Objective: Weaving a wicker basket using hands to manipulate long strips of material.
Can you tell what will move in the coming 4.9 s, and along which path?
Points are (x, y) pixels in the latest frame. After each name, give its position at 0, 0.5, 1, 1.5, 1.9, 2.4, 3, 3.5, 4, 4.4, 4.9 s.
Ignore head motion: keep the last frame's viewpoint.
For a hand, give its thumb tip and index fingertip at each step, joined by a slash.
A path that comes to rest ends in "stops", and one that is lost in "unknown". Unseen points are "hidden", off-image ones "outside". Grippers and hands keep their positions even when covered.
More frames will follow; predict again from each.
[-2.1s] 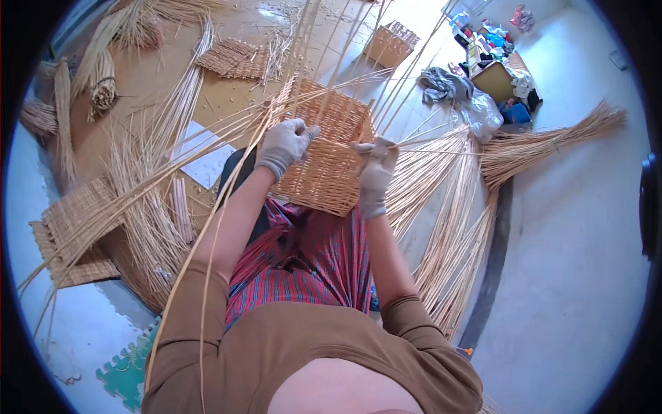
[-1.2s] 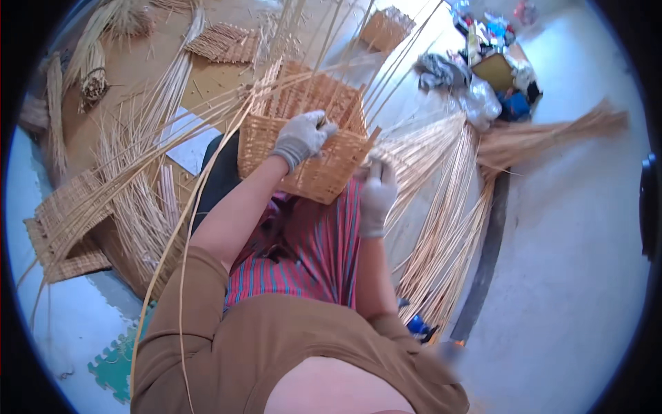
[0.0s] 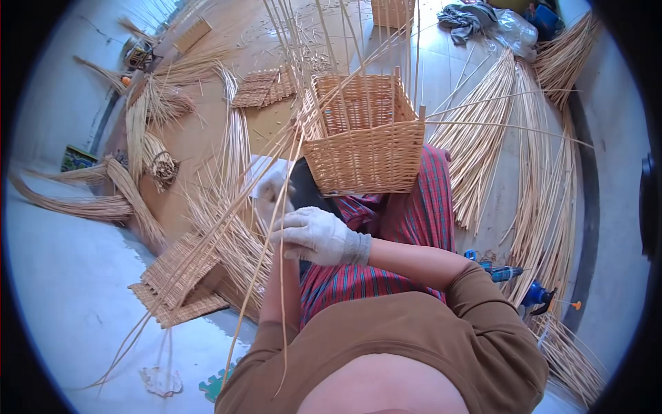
left hand: (280, 181)/(284, 184) (267, 182)/(287, 183) (330, 137)/(312, 124) (332, 133)/(316, 125) (325, 127)/(331, 132) (357, 124)/(355, 127) (395, 120)/(389, 117) (419, 135)/(416, 102) (387, 129)/(384, 116) (455, 98)/(446, 62) (319, 152)/(303, 137)
right hand: (289, 255)/(272, 239) (389, 125)/(386, 143) (377, 99)/(381, 97) (348, 95)/(337, 82) (393, 110)/(397, 93) (393, 101)/(393, 89) (441, 102)/(442, 94) (466, 100)/(466, 88) (415, 111)/(416, 99) (426, 100)/(431, 96) (309, 93)/(342, 89)

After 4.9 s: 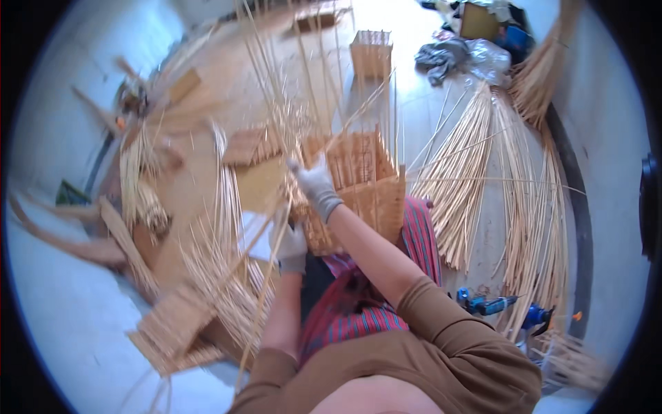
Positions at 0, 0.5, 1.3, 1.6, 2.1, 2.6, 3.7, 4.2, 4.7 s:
unfinished wicker basket with long strips: (349, 189) (354, 193) (350, 194) (343, 195) (345, 195) (342, 195) (336, 200) stops
left hand: (306, 215)/(290, 200) (309, 224)/(294, 215) (310, 223)/(290, 208) (318, 221)/(302, 206) (323, 193)/(321, 196) (336, 184)/(327, 168) (290, 232)/(284, 227) (277, 216)/(254, 197) (304, 224)/(279, 214)
right hand: (293, 158)/(325, 150) (301, 162)/(333, 143) (338, 164)/(335, 163) (398, 173)/(384, 183) (351, 166)/(350, 151) (419, 186)/(418, 181) (316, 267)/(306, 256) (310, 306)/(323, 297) (376, 175)/(368, 172)

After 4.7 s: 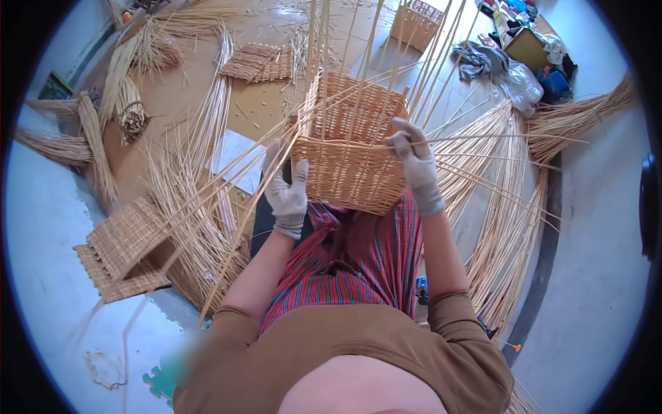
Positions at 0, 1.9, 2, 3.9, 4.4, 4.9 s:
unfinished wicker basket with long strips: (350, 142) (352, 144) (351, 143) (333, 140) (343, 143) (358, 142)
left hand: (307, 159)/(282, 140) (358, 128)/(348, 139) (357, 127)/(347, 139) (351, 156)/(359, 138) (442, 122)/(445, 102) (307, 156)/(297, 148)
right hand: (403, 137)/(395, 131) (392, 82)/(402, 54) (392, 84)/(405, 56) (365, 171)/(367, 141) (398, 131)/(414, 126) (415, 130)/(427, 126)

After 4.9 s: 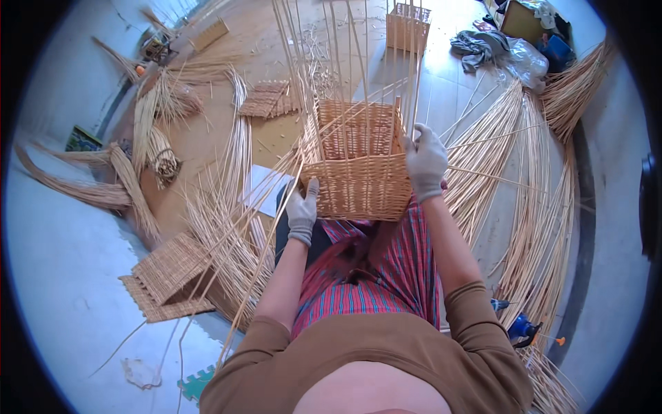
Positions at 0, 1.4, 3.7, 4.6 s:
left hand: (316, 182)/(308, 176) (322, 185)/(313, 175) (300, 181)/(294, 166) (324, 164)/(315, 145)
right hand: (406, 136)/(418, 129) (400, 152)/(390, 152) (326, 213)/(320, 199) (409, 160)/(403, 163)

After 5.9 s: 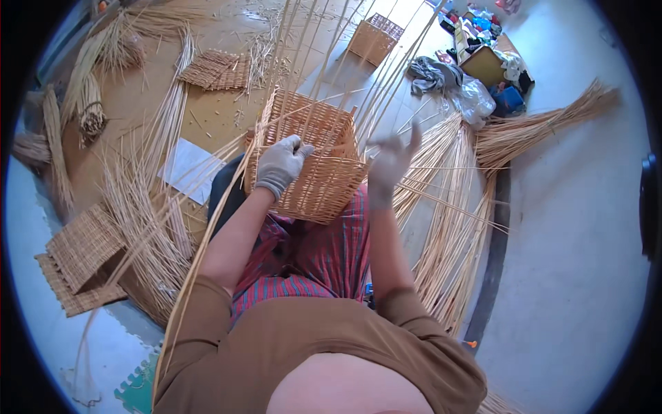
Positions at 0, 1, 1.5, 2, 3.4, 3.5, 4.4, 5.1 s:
left hand: (314, 148)/(304, 150) (226, 170)/(223, 157) (266, 173)/(261, 148) (280, 169)/(292, 139) (319, 166)/(343, 146) (321, 169)/(337, 152) (246, 155)/(254, 121) (277, 145)/(271, 132)
right hand: (383, 140)/(395, 127) (231, 222)/(209, 213) (341, 140)/(341, 136) (353, 134)/(369, 116) (400, 171)/(404, 152) (407, 204)/(413, 193) (229, 217)/(234, 206) (302, 81)/(318, 49)

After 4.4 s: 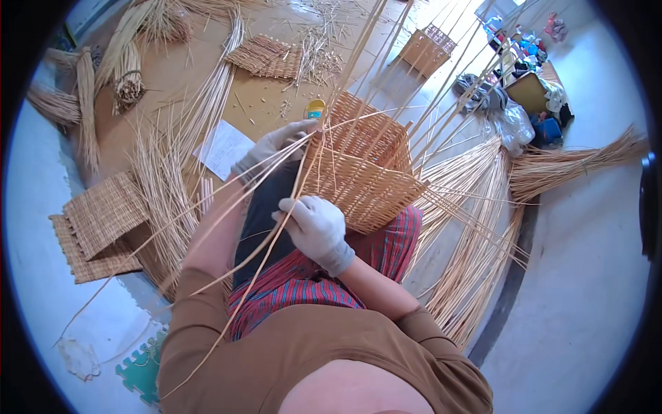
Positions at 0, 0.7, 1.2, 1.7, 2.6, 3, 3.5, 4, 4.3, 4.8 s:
left hand: (303, 156)/(315, 121) (332, 149)/(328, 134) (322, 166)/(328, 155) (381, 153)/(366, 143) (386, 185)/(412, 173) (381, 166)/(385, 156) (430, 180)/(446, 160) (315, 166)/(315, 138) (305, 164)/(308, 133) (301, 164)/(306, 133)
right hand: (279, 216)/(286, 206) (371, 90)/(393, 62) (409, 183)/(407, 178) (431, 169)/(440, 157) (471, 189)/(474, 179) (409, 173)/(441, 150) (418, 162)/(425, 164) (342, 91)/(365, 112) (343, 92)/(372, 111) (371, 99)/(389, 86)

